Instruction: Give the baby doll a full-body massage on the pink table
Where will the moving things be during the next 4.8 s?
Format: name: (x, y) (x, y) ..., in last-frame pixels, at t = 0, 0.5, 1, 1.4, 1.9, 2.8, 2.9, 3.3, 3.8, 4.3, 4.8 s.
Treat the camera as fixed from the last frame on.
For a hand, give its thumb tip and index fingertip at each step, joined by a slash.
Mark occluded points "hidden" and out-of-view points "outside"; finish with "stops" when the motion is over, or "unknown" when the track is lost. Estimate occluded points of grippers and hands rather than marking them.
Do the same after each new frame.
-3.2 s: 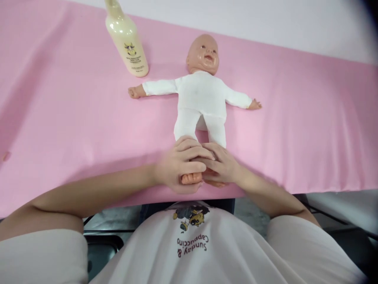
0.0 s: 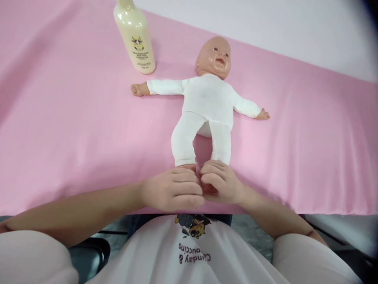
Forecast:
left hand: (201, 200)/(199, 205) (202, 199)/(203, 201) (202, 197)/(198, 201) (196, 199)/(204, 204) (196, 196)/(209, 202) (195, 199)/(208, 199) (193, 196)/(207, 195) (195, 195)/(208, 197) (191, 189)/(201, 194) (190, 188)/(202, 191) (192, 190)/(205, 193)
right hand: (197, 189)/(200, 187) (198, 187)/(194, 184) (197, 188)/(205, 192) (197, 194)/(207, 190) (201, 177)/(211, 176) (241, 188)/(213, 176) (236, 183)/(215, 172) (213, 194)/(210, 175) (217, 191)/(208, 174) (207, 187)/(210, 180) (206, 197)/(208, 194)

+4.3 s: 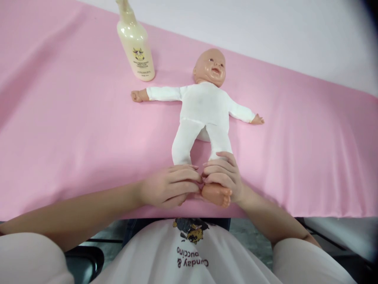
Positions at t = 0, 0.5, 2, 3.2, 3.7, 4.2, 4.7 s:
left hand: (187, 191)/(199, 193) (189, 192)/(201, 195) (188, 190)/(202, 194) (188, 188)/(200, 193) (187, 188)/(202, 194) (193, 195)/(201, 200) (189, 164)/(197, 167)
right hand: (203, 189)/(207, 183) (202, 200)/(204, 196) (197, 199)/(205, 198) (202, 199)/(204, 196) (210, 208)/(207, 199) (211, 208)/(208, 203) (197, 200)/(198, 202)

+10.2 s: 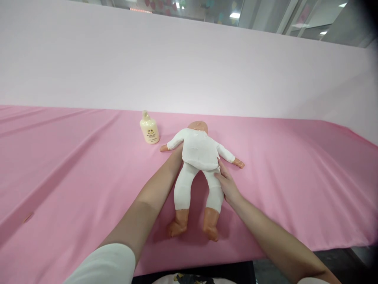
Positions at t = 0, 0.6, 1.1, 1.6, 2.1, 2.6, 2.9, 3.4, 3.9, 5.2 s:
right hand: (214, 173)/(217, 157) (212, 177)/(212, 160) (212, 179)/(212, 161) (215, 177)/(213, 159) (213, 166)/(214, 148) unknown

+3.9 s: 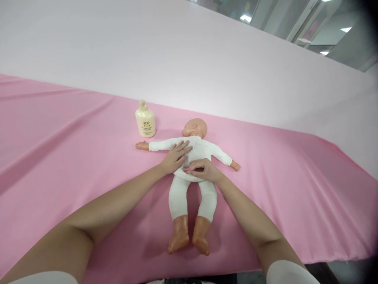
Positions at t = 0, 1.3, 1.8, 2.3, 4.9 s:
left hand: (186, 155)/(192, 148) (186, 157)/(191, 144) (186, 156)/(189, 143) (184, 157)/(189, 147) (200, 151)/(198, 150)
right hand: (189, 172)/(186, 173) (189, 161)/(187, 149) (197, 155)/(204, 145) (201, 168)/(202, 176) unknown

